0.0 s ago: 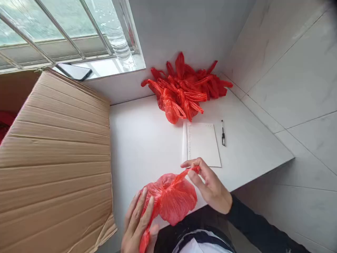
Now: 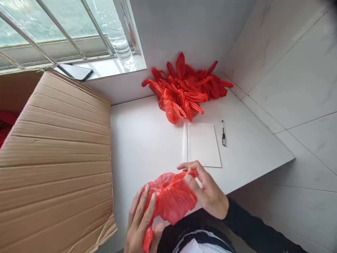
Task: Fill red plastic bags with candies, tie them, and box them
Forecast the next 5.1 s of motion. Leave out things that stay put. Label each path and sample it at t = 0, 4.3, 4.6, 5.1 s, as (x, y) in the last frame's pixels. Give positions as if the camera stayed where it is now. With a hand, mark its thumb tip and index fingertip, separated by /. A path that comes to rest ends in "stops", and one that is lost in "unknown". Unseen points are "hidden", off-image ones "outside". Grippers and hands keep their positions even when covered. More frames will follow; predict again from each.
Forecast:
left hand: (156, 220)/(153, 198) (169, 192)/(169, 180) (181, 172)/(187, 160) (175, 148)/(175, 139)
right hand: (188, 176)/(188, 177) (217, 138)/(215, 137) (223, 141)/(226, 138) (222, 141)/(225, 135)

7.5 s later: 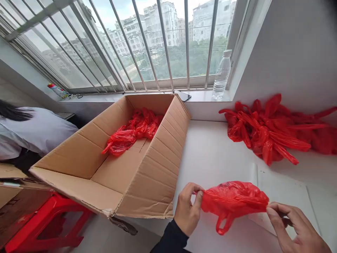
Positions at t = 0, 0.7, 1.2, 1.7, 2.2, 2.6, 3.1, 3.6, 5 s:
red plastic bag of candies: (233, 200) (236, 196) (245, 194) (241, 194) (236, 203) (233, 201) (239, 204) (234, 199) (231, 202)
left hand: (202, 193)/(207, 196) (213, 197)/(216, 186) (201, 190)/(203, 185) (217, 200)/(214, 199) (225, 213)/(238, 214) (226, 212)/(217, 213) (216, 202)/(214, 195) (222, 191)/(216, 204) (213, 188)/(213, 180)

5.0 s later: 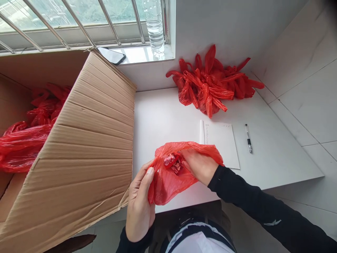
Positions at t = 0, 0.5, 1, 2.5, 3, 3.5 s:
left hand: (155, 169)/(158, 158) (155, 167)/(157, 157) (158, 169)/(162, 159) (163, 170)/(166, 157) stops
right hand: (185, 161)/(183, 162) (186, 166)/(185, 166) (192, 163)/(186, 160) unknown

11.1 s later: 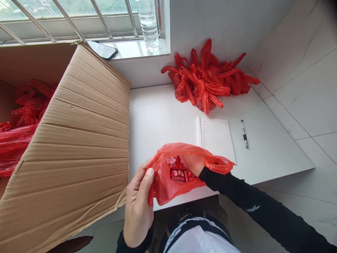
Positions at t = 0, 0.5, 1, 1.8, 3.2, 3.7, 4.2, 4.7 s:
red plastic bag of candies: (178, 172) (180, 173) (177, 175) (211, 185) (186, 184) (186, 177) (184, 179) (183, 171)
left hand: (154, 168)/(157, 156) (155, 168)/(158, 157) (159, 176)/(147, 154) (161, 202)/(174, 177) (167, 177)/(173, 177) (188, 180)/(186, 179) (174, 173)/(184, 161) (161, 197)/(163, 176)

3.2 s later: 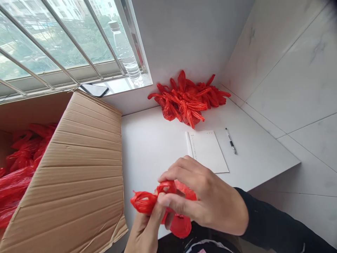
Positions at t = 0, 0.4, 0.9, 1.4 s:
red plastic bag of candies: (173, 204) (172, 197) (174, 199) (177, 190)
left hand: (157, 200)/(165, 198) (174, 200)/(173, 199) (166, 194)/(171, 181) (159, 223)/(159, 199)
right hand: (162, 203)/(159, 184) (169, 194)/(160, 176) (169, 184)/(165, 186) (197, 166)/(197, 168)

